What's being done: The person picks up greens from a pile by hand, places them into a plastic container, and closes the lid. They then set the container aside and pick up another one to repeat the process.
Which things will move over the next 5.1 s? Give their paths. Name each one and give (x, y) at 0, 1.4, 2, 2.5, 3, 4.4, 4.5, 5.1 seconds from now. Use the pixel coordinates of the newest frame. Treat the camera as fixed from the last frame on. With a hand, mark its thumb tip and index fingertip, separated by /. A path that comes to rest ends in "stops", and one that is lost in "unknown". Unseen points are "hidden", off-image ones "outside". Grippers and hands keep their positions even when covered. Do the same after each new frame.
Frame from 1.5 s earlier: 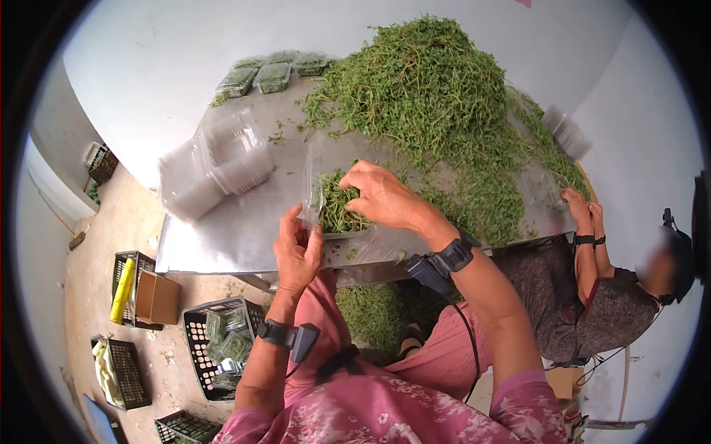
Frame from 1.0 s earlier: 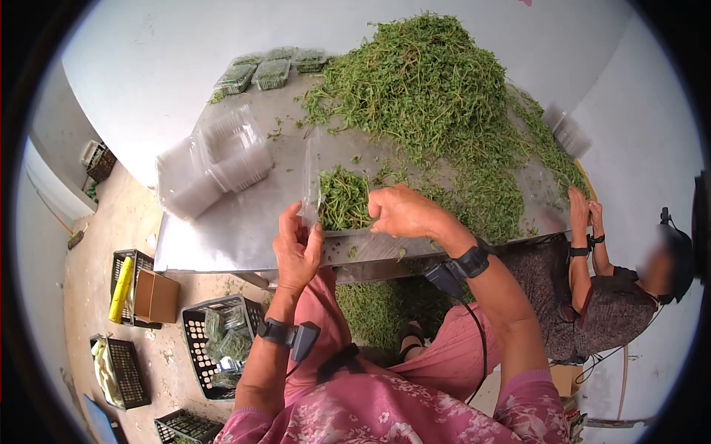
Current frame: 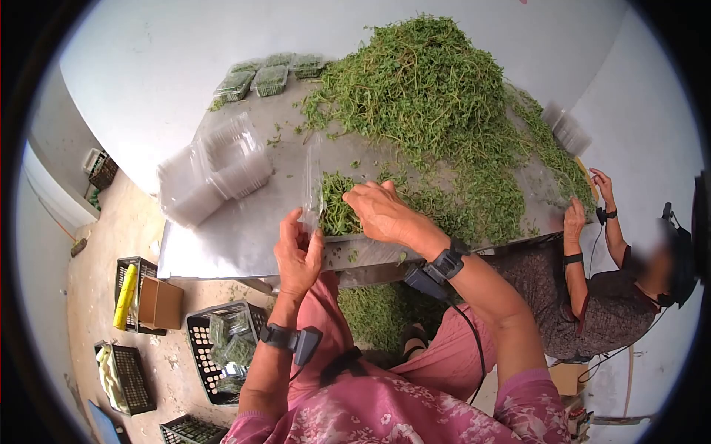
small bunch of greens: hidden (384, 179) (384, 179) (357, 192) (351, 195) hidden hidden hidden
sprig of greens: hidden hidden hidden hidden hidden (437, 171) (437, 170) (360, 174)
right hand: (364, 211)/(353, 205) (391, 177)/(398, 170) (399, 181)/(402, 181) (370, 186)/(374, 189) (365, 195)/(371, 189) (436, 196)/(442, 196) (437, 191)/(439, 191) (370, 183)/(373, 182)

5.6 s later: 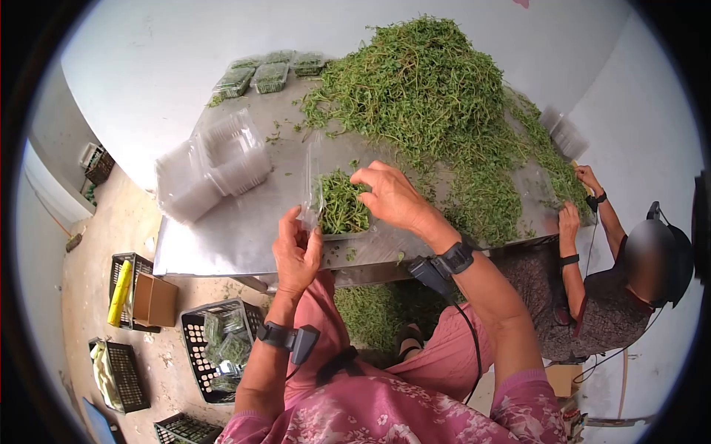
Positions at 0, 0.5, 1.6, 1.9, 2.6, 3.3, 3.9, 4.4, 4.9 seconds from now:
clear plastic clamshell container: (340, 203) (342, 202) (381, 217) (370, 222) (360, 273) (320, 368) (295, 384) (285, 390) (291, 391)
left hand: (316, 229)/(299, 209) (330, 235)/(309, 206) (340, 227)/(338, 211) (332, 182)/(326, 183) (317, 229)/(319, 239) (288, 333)/(289, 339) (278, 354)/(279, 356) (274, 365)/(273, 362) (284, 361)/(281, 358)
right hand: (362, 194)/(359, 181) (376, 163)/(380, 162) (390, 199)/(388, 198) (384, 205)/(378, 197) (362, 245)/(352, 239) (326, 340)/(326, 332) (330, 339)/(336, 338) (332, 342)/(338, 340) (341, 340)/(348, 339)

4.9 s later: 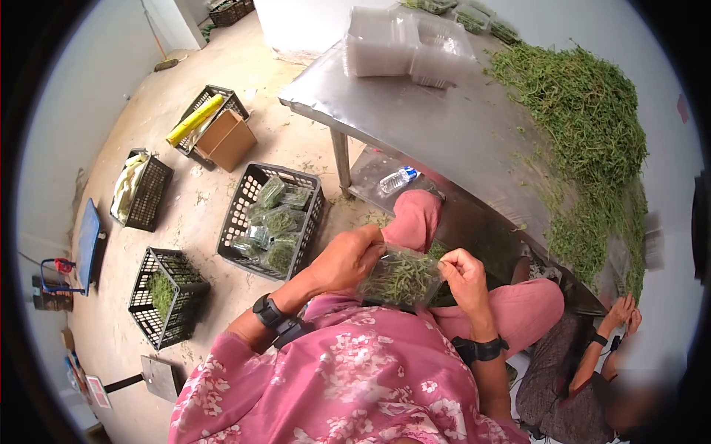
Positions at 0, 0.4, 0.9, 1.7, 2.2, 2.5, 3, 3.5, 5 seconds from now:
clear plastic clamshell container: (401, 277) (389, 282) (272, 193) (244, 238) (255, 232) (255, 232) hidden hidden hidden
left hand: (381, 249)/(377, 244) (382, 247)/(379, 244) (237, 191)/(242, 198) (247, 256)/(248, 259) (321, 234)/(324, 237) (363, 188)/(365, 191) (397, 72)/(394, 56) (364, 57)/(339, 37) (362, 76)/(356, 40)
right hand: (440, 263)/(443, 266) (442, 261)/(442, 262) (454, 247)/(451, 245) (438, 252)/(435, 252) (443, 255)/(441, 254) (457, 254)/(454, 253) (513, 210)/(510, 211) (476, 124)/(475, 121) (371, 37)/(367, 31)

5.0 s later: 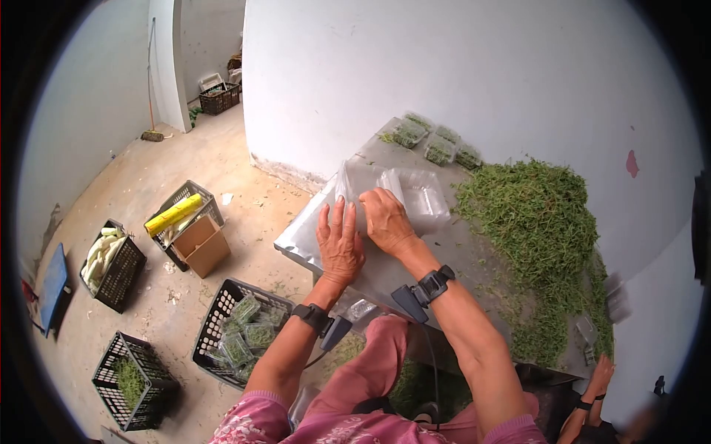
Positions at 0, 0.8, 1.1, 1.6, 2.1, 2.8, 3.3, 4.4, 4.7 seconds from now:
left hand: (354, 236)/(354, 205) (358, 240)/(356, 211) (360, 240)/(357, 212) (358, 243)/(359, 214) (358, 242)/(359, 218) (359, 240)/(360, 217) (359, 241)/(360, 218) stops
right hand: (368, 206)/(364, 200) (353, 208)/(366, 214) (356, 207)/(364, 209) (377, 203)/(373, 199) (370, 215)/(370, 210) (366, 221)/(368, 214) (366, 225)/(370, 220) (378, 210)/(376, 205) (382, 208)/(378, 207)

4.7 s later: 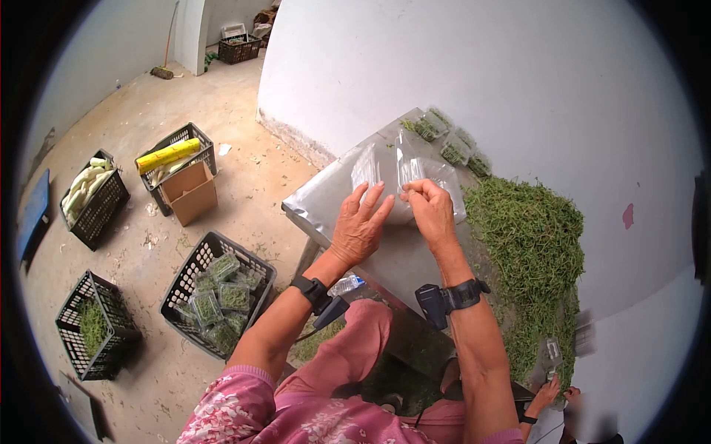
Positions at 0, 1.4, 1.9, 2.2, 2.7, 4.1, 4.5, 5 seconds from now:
clear plastic clamshell container: (424, 172) (543, 240) (484, 270) (478, 271) (463, 269) (461, 273) stops
left hand: (375, 221)/(391, 198) (382, 221)/(396, 199) (462, 294)/(459, 252) (451, 270)/(439, 243) (439, 269)/(437, 250) stops
right hand: (410, 192)/(405, 190) (573, 256)/(565, 253) (473, 253)/(478, 255) (458, 266)/(465, 261) (523, 253)/(540, 231) (517, 305)/(529, 288) (509, 298)/(519, 281) (506, 272)/(504, 254)

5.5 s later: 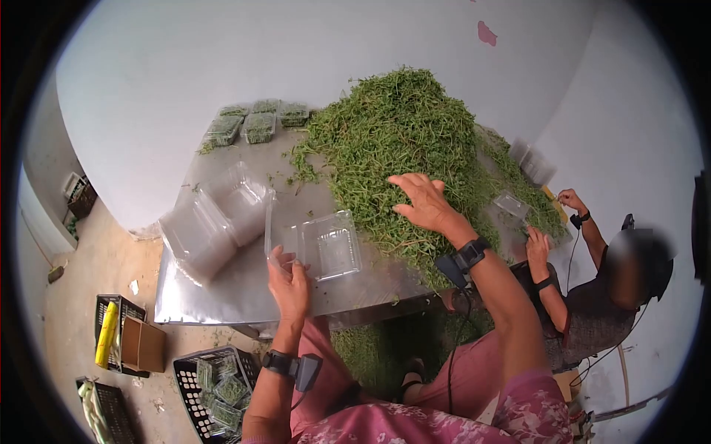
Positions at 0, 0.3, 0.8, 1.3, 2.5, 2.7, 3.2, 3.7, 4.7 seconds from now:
handful of greens: hidden hidden (425, 225) (445, 206) (453, 203) (437, 216) (422, 226) (437, 216) (348, 256)
left hand: (296, 263)/(280, 246) (297, 260)/(280, 245) (312, 257)/(288, 243) (314, 260)/(293, 244) stops
right hand: (400, 207)/(392, 180) (443, 202)/(444, 196) (429, 241)/(430, 236) (441, 211)/(443, 212) (455, 214)/(461, 213) (440, 228)/(444, 222) (426, 238)/(430, 235) (435, 218)/(442, 215) (356, 249)/(347, 234)

